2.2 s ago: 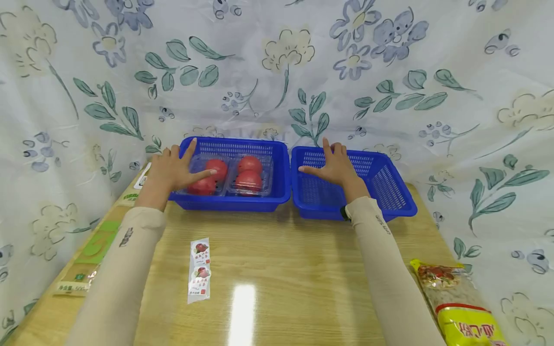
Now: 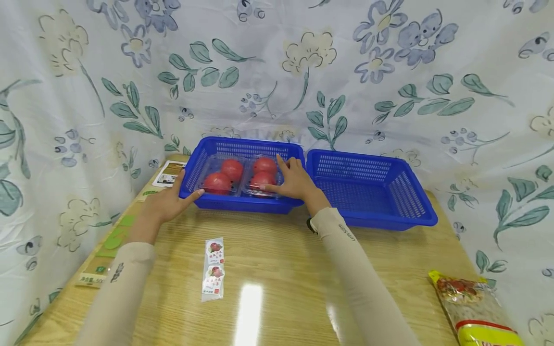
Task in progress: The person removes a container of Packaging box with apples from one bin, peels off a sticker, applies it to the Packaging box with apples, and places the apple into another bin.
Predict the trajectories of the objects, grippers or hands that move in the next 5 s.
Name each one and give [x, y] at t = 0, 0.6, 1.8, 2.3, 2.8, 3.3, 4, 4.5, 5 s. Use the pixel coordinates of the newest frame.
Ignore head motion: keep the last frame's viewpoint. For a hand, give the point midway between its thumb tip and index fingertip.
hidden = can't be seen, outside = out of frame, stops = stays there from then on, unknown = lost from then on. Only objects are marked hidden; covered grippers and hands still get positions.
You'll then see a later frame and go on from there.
right hand: [265, 171] [251, 177] [234, 179] [229, 179] [230, 184] [228, 184] [226, 181] [225, 178] [223, 173]

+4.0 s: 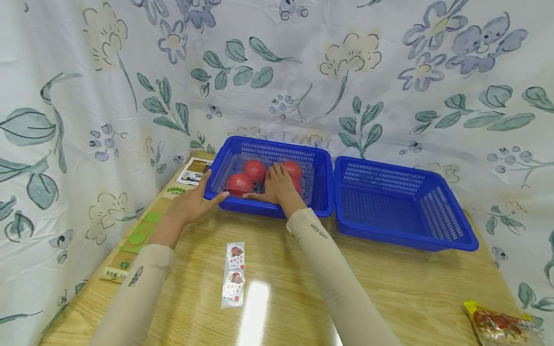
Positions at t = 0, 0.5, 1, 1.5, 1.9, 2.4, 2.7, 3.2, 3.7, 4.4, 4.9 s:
clear plastic box with two red apples: [246, 178] [246, 176] [246, 174] [246, 172] [246, 172] [245, 172] [246, 170] stops
right hand: [251, 183] [250, 180] [249, 175] [246, 172] [245, 172] [243, 171] [240, 169] [237, 168] [241, 169] [244, 167] [245, 163]

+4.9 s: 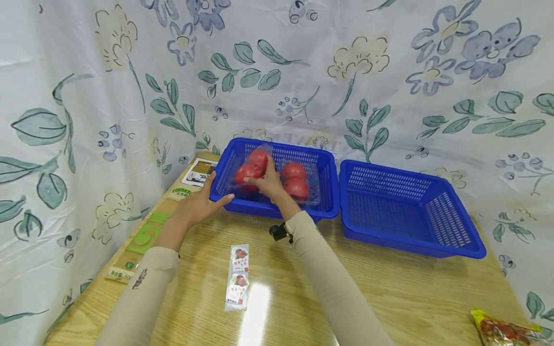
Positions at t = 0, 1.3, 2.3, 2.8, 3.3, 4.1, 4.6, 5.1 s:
clear plastic box with two red apples: [253, 168] [254, 163] [261, 163] [265, 165] [271, 169] [277, 173] [280, 176] [281, 184]
right hand: [251, 165] [258, 164] [268, 163] [272, 166] [279, 170] [288, 173] [294, 176] [296, 181]

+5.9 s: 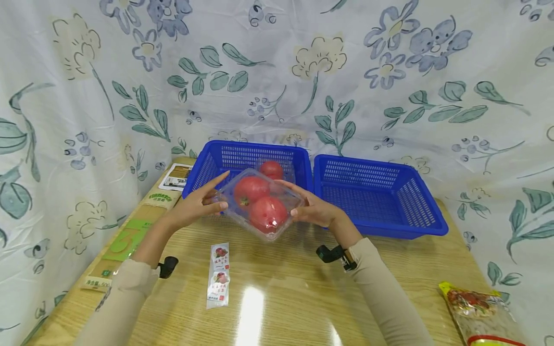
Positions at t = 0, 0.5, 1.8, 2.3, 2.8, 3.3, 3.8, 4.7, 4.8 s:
clear plastic box with two red apples: [260, 203] [260, 219] [263, 247] [262, 248] [266, 256] [272, 261] stops
left hand: [222, 188] [229, 206] [231, 238] [233, 244] [238, 253] [245, 259] stops
right hand: [277, 196] [277, 207] [287, 230] [296, 231] [297, 241] [294, 263] stops

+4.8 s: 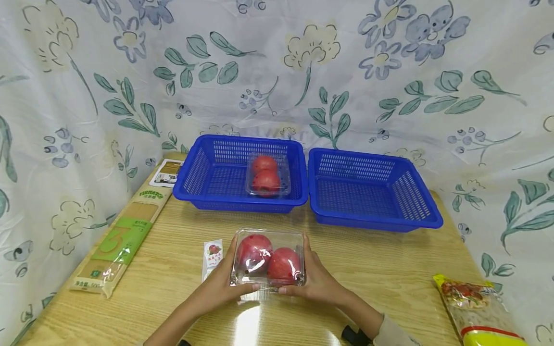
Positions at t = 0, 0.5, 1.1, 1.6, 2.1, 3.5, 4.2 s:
white sticker backing strip: [212, 259] [212, 259] [212, 259] [212, 259] [210, 270] [198, 266] [218, 276]
white sticker with red apple picture: [212, 287] [212, 287] [212, 287] [212, 287] [212, 287] [210, 275] [238, 283]
left hand: [241, 257] [239, 260] [200, 251] [209, 243] [207, 247] [197, 244] [227, 237]
right hand: [288, 259] [289, 260] [296, 262] [298, 262] [299, 263] [302, 253] [251, 282]

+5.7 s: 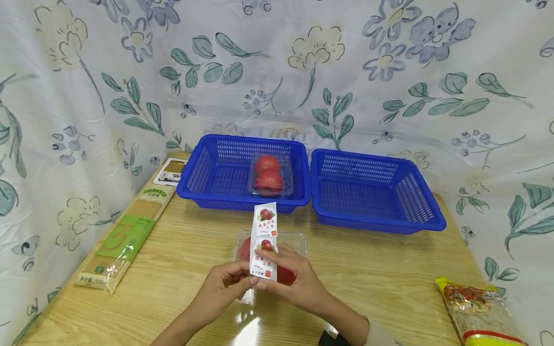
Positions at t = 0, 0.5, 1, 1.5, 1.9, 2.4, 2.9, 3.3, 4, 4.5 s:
white sticker backing strip: [264, 243] [263, 247] [261, 251] [261, 251] [255, 257] [253, 258] [252, 259] [251, 259] [230, 261] [214, 263]
white sticker with red apple picture: [264, 259] [264, 263] [262, 265] [264, 258] [259, 268] [258, 269] [261, 267] [267, 266] [272, 252] [276, 248]
left hand: [254, 278] [255, 280] [252, 279] [251, 278] [241, 259] [240, 262] [239, 263] [239, 262] [220, 250] [205, 252]
right hand: [251, 268] [250, 267] [247, 271] [250, 270] [245, 282] [248, 287] [255, 277] [260, 271] [265, 262] [271, 256]

